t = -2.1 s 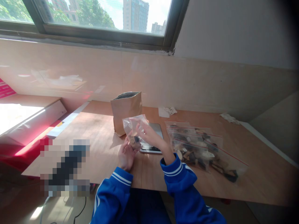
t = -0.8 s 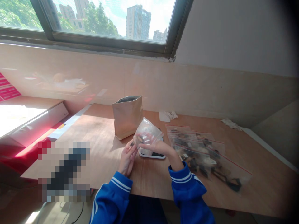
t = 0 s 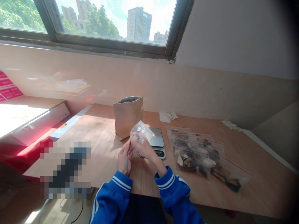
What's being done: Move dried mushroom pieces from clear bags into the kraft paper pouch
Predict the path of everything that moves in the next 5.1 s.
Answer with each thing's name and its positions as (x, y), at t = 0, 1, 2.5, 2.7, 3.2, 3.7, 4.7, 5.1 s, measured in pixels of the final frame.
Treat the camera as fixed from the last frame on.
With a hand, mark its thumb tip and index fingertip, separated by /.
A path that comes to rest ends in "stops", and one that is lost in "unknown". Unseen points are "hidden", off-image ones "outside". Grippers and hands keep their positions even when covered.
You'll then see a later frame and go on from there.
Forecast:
clear zip bag with small label: (141, 136) (138, 136) (133, 141) (133, 141) (134, 141) (135, 141) (142, 145) (137, 143)
handful of dried mushroom pieces: (138, 138) (138, 134) (135, 100) (135, 101) (133, 103) hidden hidden hidden
small handful of dried mushroom pieces: hidden hidden (136, 150) (137, 150) (137, 150) (137, 150) (142, 147) (146, 142)
left hand: (129, 143)/(131, 140) (133, 145)/(133, 145) (130, 147)/(131, 143) (130, 147)/(131, 144) (130, 147)/(131, 143) (130, 147)/(132, 143) (134, 147)/(133, 149) (129, 146)/(131, 143)
right hand: (133, 140)/(132, 134) (132, 132)/(131, 129) (132, 100)/(134, 95) (130, 99)/(132, 100) (129, 101)/(130, 105) (140, 143)/(139, 145) (133, 146)/(133, 145) (139, 140)/(140, 143)

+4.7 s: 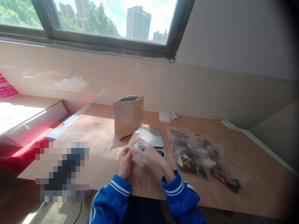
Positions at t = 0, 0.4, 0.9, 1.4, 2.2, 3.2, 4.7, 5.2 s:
clear zip bag with small label: (141, 146) (136, 143) (136, 144) (131, 143) (127, 143) stops
small handful of dried mushroom pieces: (142, 148) (146, 143) (141, 145) (142, 143) (144, 97) (137, 99) hidden hidden
left hand: (133, 148)/(133, 150) (128, 147)/(130, 144) (128, 148)/(130, 143) (123, 148)/(126, 139) (121, 149)/(123, 140) (119, 150)/(122, 140) (119, 149)/(123, 141) (118, 150)/(119, 144)
right hand: (133, 147)/(133, 146) (139, 141)/(140, 144) (135, 144)/(135, 141) (134, 143)/(139, 145) (136, 94)/(139, 97) (133, 100)/(133, 98) (130, 103)/(127, 105) (135, 143)/(133, 143)

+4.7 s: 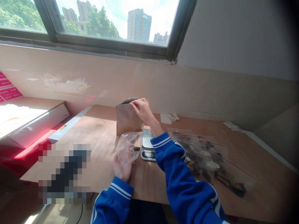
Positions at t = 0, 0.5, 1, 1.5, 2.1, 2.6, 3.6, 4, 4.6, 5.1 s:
clear zip bag with small label: (128, 148) (127, 146) (126, 146) (126, 147) (128, 149) (147, 146) (134, 161) (140, 147) stops
small dark mushroom piece: (136, 149) (136, 147) (138, 133) (132, 103) hidden hidden hidden hidden hidden hidden
left hand: (121, 151)/(125, 143) (120, 152)/(121, 146) (119, 153)/(121, 142) (119, 153)/(122, 143) (120, 154)/(122, 148) (134, 158)/(134, 158) (122, 145)/(122, 144) (133, 163)/(130, 159) (132, 165)/(130, 161) (130, 165)/(130, 163)
right hand: (132, 104)/(129, 106) (138, 145)/(136, 145) (137, 134)/(137, 134) (134, 104)/(132, 105) (141, 137)/(141, 140) (164, 141)/(159, 137) (145, 173)/(145, 174) (148, 161)/(146, 162) (150, 160)/(148, 161) (151, 159)/(149, 160)

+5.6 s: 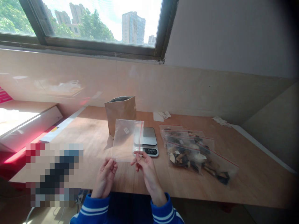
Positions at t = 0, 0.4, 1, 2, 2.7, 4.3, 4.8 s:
clear zip bag with small label: (128, 141) (124, 143) (118, 150) (115, 155) (115, 159) stops
clear zip bag with red seal: (185, 157) (185, 157) (185, 157) (192, 155) (143, 171) (143, 160) (143, 162)
left hand: (114, 161)/(113, 161) (109, 161)/(112, 166) (108, 156)/(109, 160) (114, 161)/(116, 155) (138, 175)/(138, 172) (124, 157)/(121, 172) (135, 158)/(147, 156)
right hand: (137, 153)/(134, 154) (136, 154)/(133, 155) (129, 163)/(127, 162) (184, 156)/(184, 147) (160, 151)/(156, 148) (160, 155)/(164, 165) (161, 155)/(159, 165)

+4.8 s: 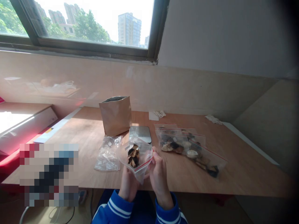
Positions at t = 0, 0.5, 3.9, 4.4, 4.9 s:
clear zip bag with red seal: (136, 159) (133, 161) (112, 148) stops
brown dried mushroom pieces: hidden hidden (130, 93) (122, 98) (120, 100)
left hand: (129, 156)/(141, 154) (123, 154)/(134, 153) (107, 145)/(113, 146) stops
right hand: (153, 151)/(151, 161) (149, 152)/(143, 150) (128, 91)/(130, 89) (118, 98)/(118, 96) (117, 101)/(115, 101)

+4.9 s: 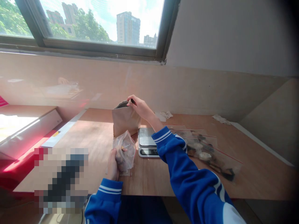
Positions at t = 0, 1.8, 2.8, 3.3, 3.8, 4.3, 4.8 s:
clear zip bag with red seal: (124, 152) (128, 147) (124, 144) stops
large handful of dried mushroom pieces: hidden (128, 147) (132, 138) (132, 135) (135, 97) (130, 97) (128, 104)
left hand: (118, 147)/(125, 150) (125, 152)/(123, 152) (120, 148)/(123, 145) (120, 149)/(123, 145) (118, 149)/(123, 145) (119, 150)/(123, 144) (118, 150)/(122, 147)
right hand: (129, 103)/(126, 103) (125, 157)/(124, 152) (127, 142)/(128, 139) (131, 130)/(133, 129) (136, 92)/(138, 91) (126, 97)/(127, 95) (124, 105)/(123, 105)

